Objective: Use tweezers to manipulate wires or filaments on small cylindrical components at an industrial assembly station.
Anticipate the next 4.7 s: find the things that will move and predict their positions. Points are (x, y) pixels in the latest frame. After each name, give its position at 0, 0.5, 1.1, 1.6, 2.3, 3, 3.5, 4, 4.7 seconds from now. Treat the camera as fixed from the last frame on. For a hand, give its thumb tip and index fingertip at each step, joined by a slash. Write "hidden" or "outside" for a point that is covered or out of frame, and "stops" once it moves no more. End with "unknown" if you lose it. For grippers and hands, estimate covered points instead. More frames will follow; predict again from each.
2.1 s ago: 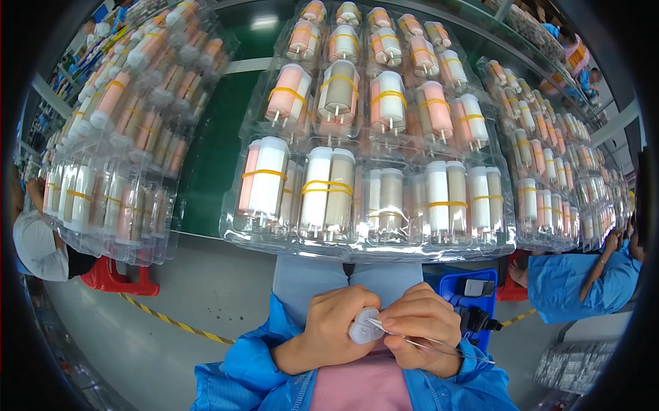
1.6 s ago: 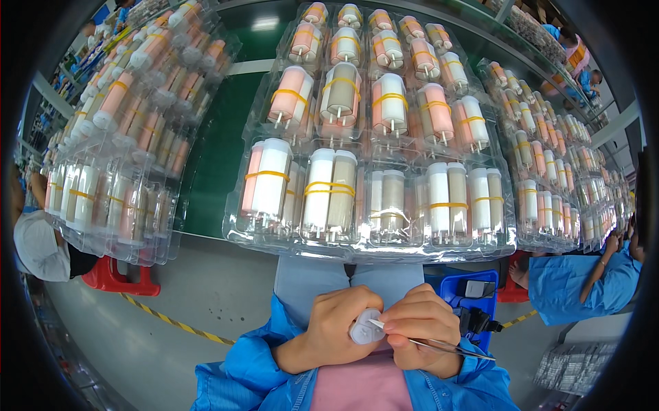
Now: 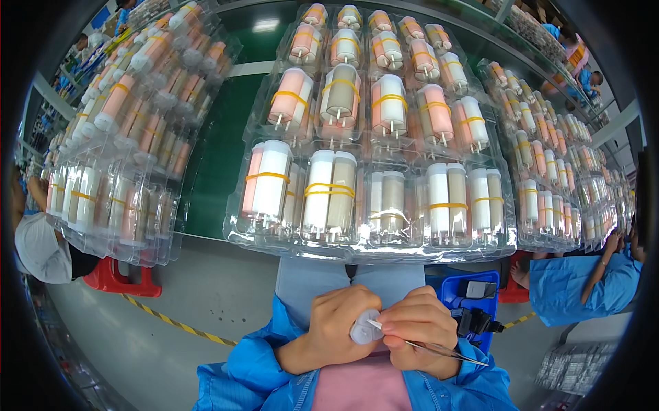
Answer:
metal tweezers with white tips: (426, 345) (429, 348) (429, 346) (427, 343) (429, 337) (433, 336) (431, 335) (442, 316) (466, 301)
rubber-banded bundle of three cylinders: (366, 327) (366, 329) (366, 329) (365, 327) (365, 325) (367, 326) (369, 327) (370, 324) (373, 307)
left hand: (387, 320)/(377, 307) (392, 325)/(379, 313) (389, 325)/(380, 311) (389, 321)/(377, 308) (388, 320)/(378, 309) (384, 318)/(377, 309) (381, 314)/(377, 309) (386, 314)/(378, 306) (387, 329)/(383, 286)
right hand: (373, 337)/(382, 325) (377, 340)/(383, 330) (375, 341)/(385, 327) (374, 341)/(382, 325) (378, 335)/(384, 322) (380, 333)/(384, 321) (379, 332)/(386, 323) (385, 323)/(393, 310) (441, 311)/(434, 293)

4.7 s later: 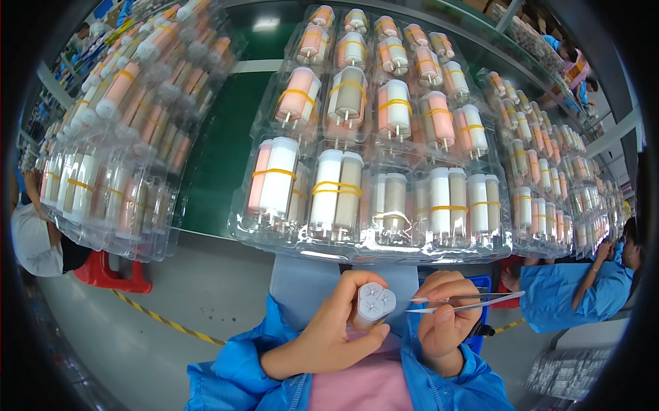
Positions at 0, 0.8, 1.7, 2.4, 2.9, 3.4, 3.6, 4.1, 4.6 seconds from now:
metal tweezers with white tips: (463, 301) (460, 298) (458, 305) (464, 322) (465, 322) (496, 310) (496, 312) (486, 307) (476, 299)
rubber-banded bundle of three cylinders: (372, 306) (371, 311) (374, 309) (374, 312) (376, 311) (374, 213) (386, 189) (403, 195) (403, 195)
rubber-banded bundle of three cylinders: (449, 203) (449, 203) (449, 203) (449, 203) (449, 203) (449, 203) (449, 203) (465, 213) (368, 312)
left hand: (385, 329)/(382, 286) (393, 330)/(376, 286) (391, 332)/(391, 283) (383, 336)/(392, 291) (384, 333)/(396, 289) (404, 234)/(412, 181) (420, 193)/(417, 158) (460, 247)/(473, 209) (394, 331)/(392, 291)
right hand: (440, 310)/(433, 293) (434, 309)/(425, 293) (432, 317)/(424, 299) (432, 338)/(422, 319) (430, 340)/(423, 320) (480, 320)/(465, 298) (482, 318)/(468, 299) (461, 306)/(460, 289) (461, 304)/(446, 287)

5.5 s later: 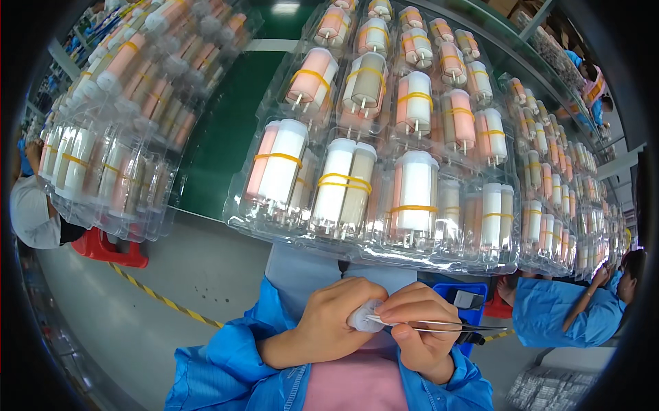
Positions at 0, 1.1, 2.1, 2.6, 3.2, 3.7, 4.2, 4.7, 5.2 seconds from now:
metal tweezers with white tips: (437, 326) (438, 325) (438, 341) (432, 324) (437, 334) (428, 329) (443, 323) stops
right hand: (381, 329)/(386, 314) (384, 327)/(389, 319) (374, 336)/(382, 324) (391, 326)/(393, 316) (378, 331)/(387, 320) (385, 325)/(391, 315) (395, 322)/(397, 308) (391, 321)/(395, 308) (390, 315)/(394, 307)

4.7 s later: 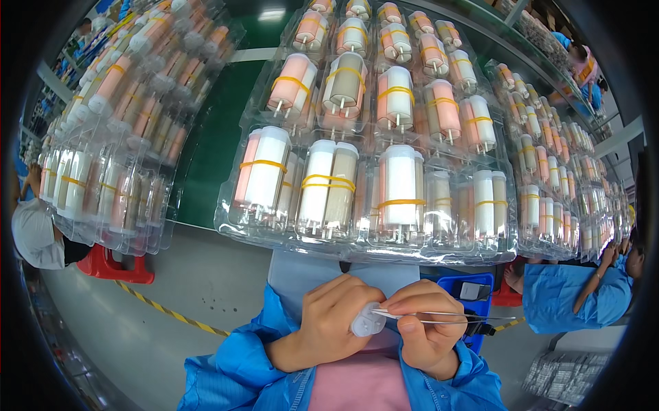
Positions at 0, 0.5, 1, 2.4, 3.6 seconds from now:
metal tweezers with white tips: (443, 317) (441, 313) (436, 327) (436, 326) (431, 338)
right hand: (389, 318)/(392, 304) (388, 312)/(392, 304) (375, 317)/(383, 308) (377, 323)/(385, 313) (375, 329)/(383, 315)

